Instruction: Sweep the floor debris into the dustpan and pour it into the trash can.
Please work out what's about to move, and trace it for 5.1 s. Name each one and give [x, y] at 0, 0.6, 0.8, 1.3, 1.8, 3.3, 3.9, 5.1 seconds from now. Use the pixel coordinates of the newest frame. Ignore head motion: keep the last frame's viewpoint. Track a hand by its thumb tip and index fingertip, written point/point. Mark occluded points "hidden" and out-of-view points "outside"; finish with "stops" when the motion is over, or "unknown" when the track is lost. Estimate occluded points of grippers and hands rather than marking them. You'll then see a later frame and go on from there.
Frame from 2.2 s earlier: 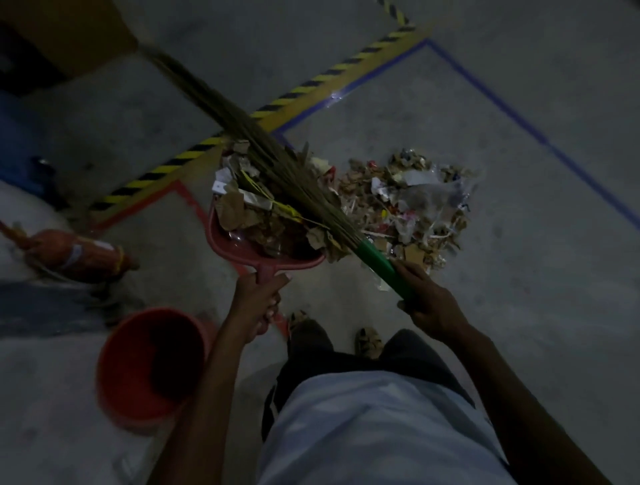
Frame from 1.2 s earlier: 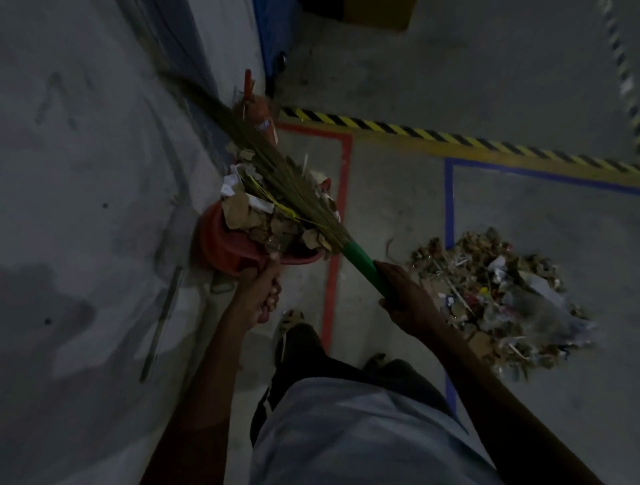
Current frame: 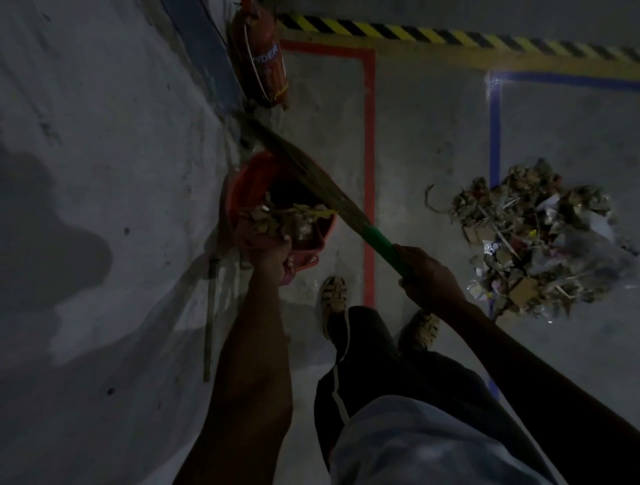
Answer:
pink plastic dustpan: [278, 236] [333, 251] [378, 254] [430, 250] [410, 248] [481, 253] [487, 254] [470, 257]
grass broom with green handle: [355, 218] [433, 243] [475, 252] [519, 259] [452, 273] [543, 284] [568, 265] [551, 238]
left hand: [290, 238]/[288, 252] [349, 267]/[348, 294] [395, 282]/[394, 309] [441, 281]/[429, 301] [421, 271]/[409, 288] [476, 276]/[467, 284] [481, 271]/[475, 278] [467, 270]/[458, 276]
right hand: [404, 283]/[395, 245] [470, 321]/[472, 282] [500, 329]/[505, 293] [522, 313]/[531, 290] [468, 314]/[469, 295] [528, 325]/[542, 314] [549, 304]/[565, 288] [539, 272]/[549, 258]

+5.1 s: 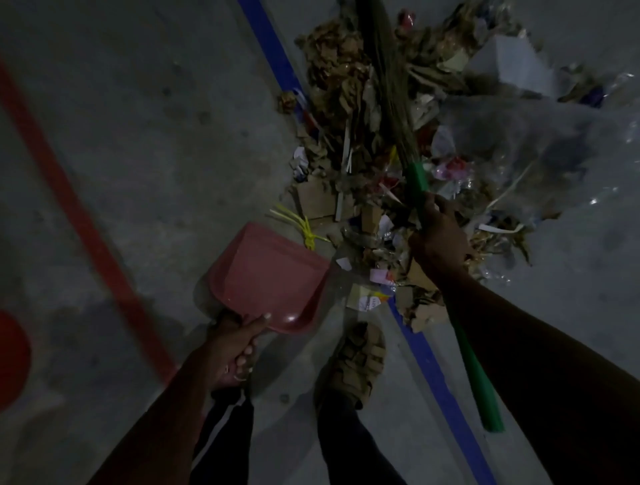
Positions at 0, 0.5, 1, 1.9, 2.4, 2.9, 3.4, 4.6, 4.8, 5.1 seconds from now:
pink plastic dustpan: [270, 278] [273, 249] [277, 232] [271, 241] [273, 240] [272, 241] [252, 196] hidden hidden hidden
grass broom with green handle: [408, 155] [389, 228] [406, 197] [366, 247] [381, 220] [359, 260] [339, 243] hidden hidden hidden
pile of cardboard, paper and plastic scraps: [430, 150] [423, 152] [419, 159] [397, 173] [399, 173] [391, 179] [431, 127] stops
left hand: [270, 312]/[256, 336] [262, 285]/[245, 307] [268, 262]/[249, 281] [267, 269]/[250, 285] [269, 267]/[250, 285] [270, 267]/[253, 284] [264, 229]/[247, 258] unknown
right hand: [417, 235]/[425, 195] [413, 310]/[408, 269] [417, 271]/[420, 229] [391, 325]/[391, 286] [398, 295]/[398, 258] [386, 336]/[384, 293] [382, 336]/[374, 287] unknown

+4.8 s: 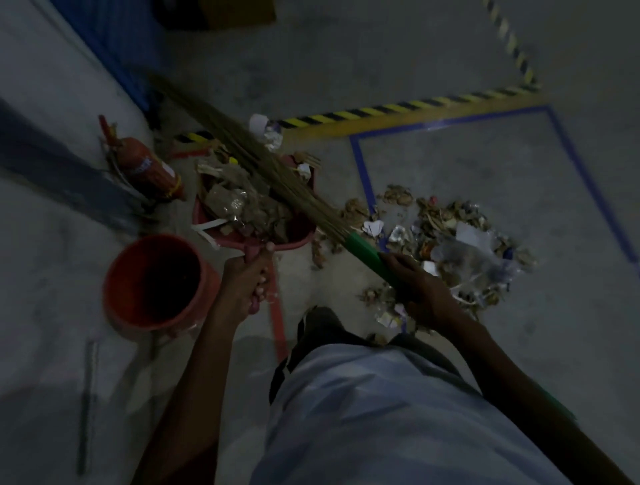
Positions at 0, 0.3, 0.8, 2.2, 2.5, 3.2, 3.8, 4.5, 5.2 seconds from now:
pink plastic dustpan: [255, 210] [231, 254] [149, 316] hidden hidden [251, 312] [264, 299] [298, 281] [318, 274]
grass broom with green handle: [335, 226] [317, 251] [239, 286] [173, 247] [227, 254] [309, 258] [302, 279] [349, 256] [388, 267]
left hand: [272, 239]/[262, 269] [259, 276]/[260, 312] [178, 328]/[183, 358] unknown
right hand: [400, 296]/[380, 252] [394, 299]/[376, 262] [321, 317]/[292, 290] [225, 286]/[211, 258] [279, 296]/[268, 269] [345, 289]/[341, 270] [324, 295]/[321, 284] [360, 279]/[363, 272] [393, 294]/[397, 290]

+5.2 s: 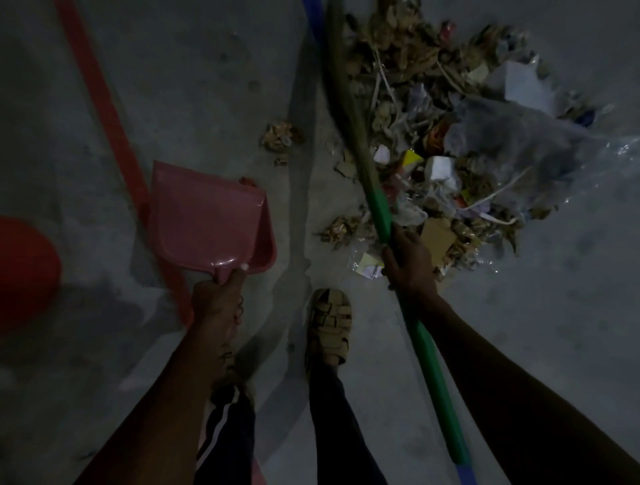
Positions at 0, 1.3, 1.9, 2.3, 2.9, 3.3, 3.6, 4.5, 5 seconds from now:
pink plastic dustpan: [212, 220] [189, 238] [142, 340] [91, 459] outside outside outside outside [156, 386]
grass broom with green handle: [370, 182] [338, 223] [270, 268] [239, 335] [272, 406] [347, 418] [300, 441] [277, 364] [348, 289]
left hand: [244, 261]/[230, 287] [226, 274]/[212, 296] [184, 365]/[185, 401] [140, 479]/outside outside outside outside outside [204, 431]/[203, 459]
right hand: [386, 243]/[391, 228] [372, 287]/[372, 258] [322, 334]/[303, 299] [286, 388]/[278, 359] [334, 452]/[320, 424] [391, 473]/[385, 440] outside/[345, 465] [321, 407]/[318, 383] [380, 351]/[374, 320]

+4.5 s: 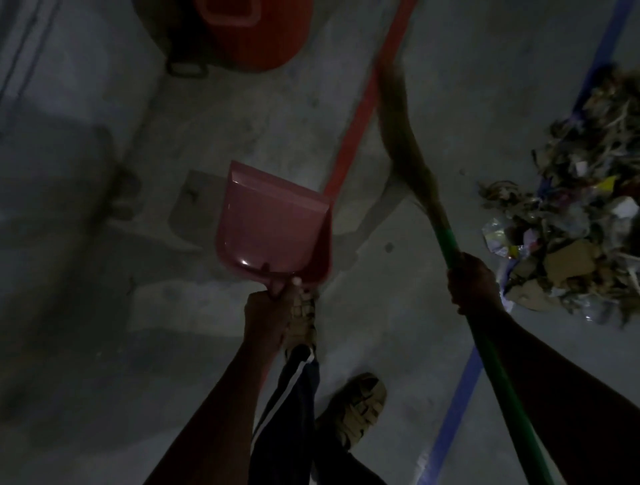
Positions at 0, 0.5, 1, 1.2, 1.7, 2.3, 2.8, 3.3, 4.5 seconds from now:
pink plastic dustpan: [274, 224] [415, 128] [558, 108] [621, 94] [617, 117] [534, 135] [521, 140] [509, 173] [546, 181]
grass broom with green handle: [438, 218] [557, 198] [633, 150] outside outside [549, 227] [569, 224] [625, 225] outside
pile of cardboard, paper and plastic scraps: [580, 200] [580, 200] outside outside outside outside outside outside outside
left hand: [298, 276]/[289, 310] [411, 188]/[388, 209] [543, 165]/[524, 184] [601, 149]/[576, 171] [590, 164]/[570, 179] [514, 177]/[497, 185] [503, 181]/[483, 190] [501, 206]/[477, 213] [527, 199]/[510, 199]
right hand: [450, 272]/[449, 259] [541, 262]/[555, 237] [618, 202]/[623, 187] outside outside [543, 293]/[554, 271] [553, 291]/[572, 267] [589, 292]/[618, 265] [594, 289]/[634, 267]

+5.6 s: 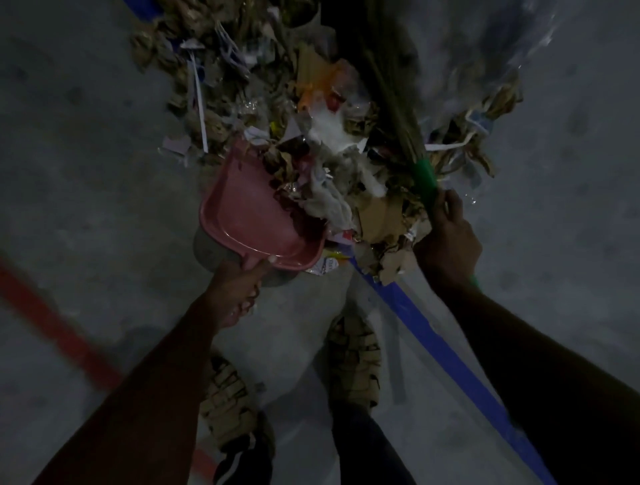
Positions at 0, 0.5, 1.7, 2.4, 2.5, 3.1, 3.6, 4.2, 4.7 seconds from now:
pink plastic dustpan: [262, 210] [258, 210] [259, 195] hidden hidden hidden hidden hidden hidden
grass broom with green handle: [415, 152] [362, 194] [360, 205] [367, 215] hidden hidden hidden hidden hidden
pile of cardboard, paper and plastic scraps: [335, 110] [341, 110] [336, 99] [373, 46] stops
left hand: [275, 251]/[261, 277] [270, 247]/[254, 272] [288, 237]/[271, 266] unknown
right hand: [424, 245]/[436, 192] [386, 278]/[389, 232] [392, 298]/[394, 249] outside/[514, 368] unknown

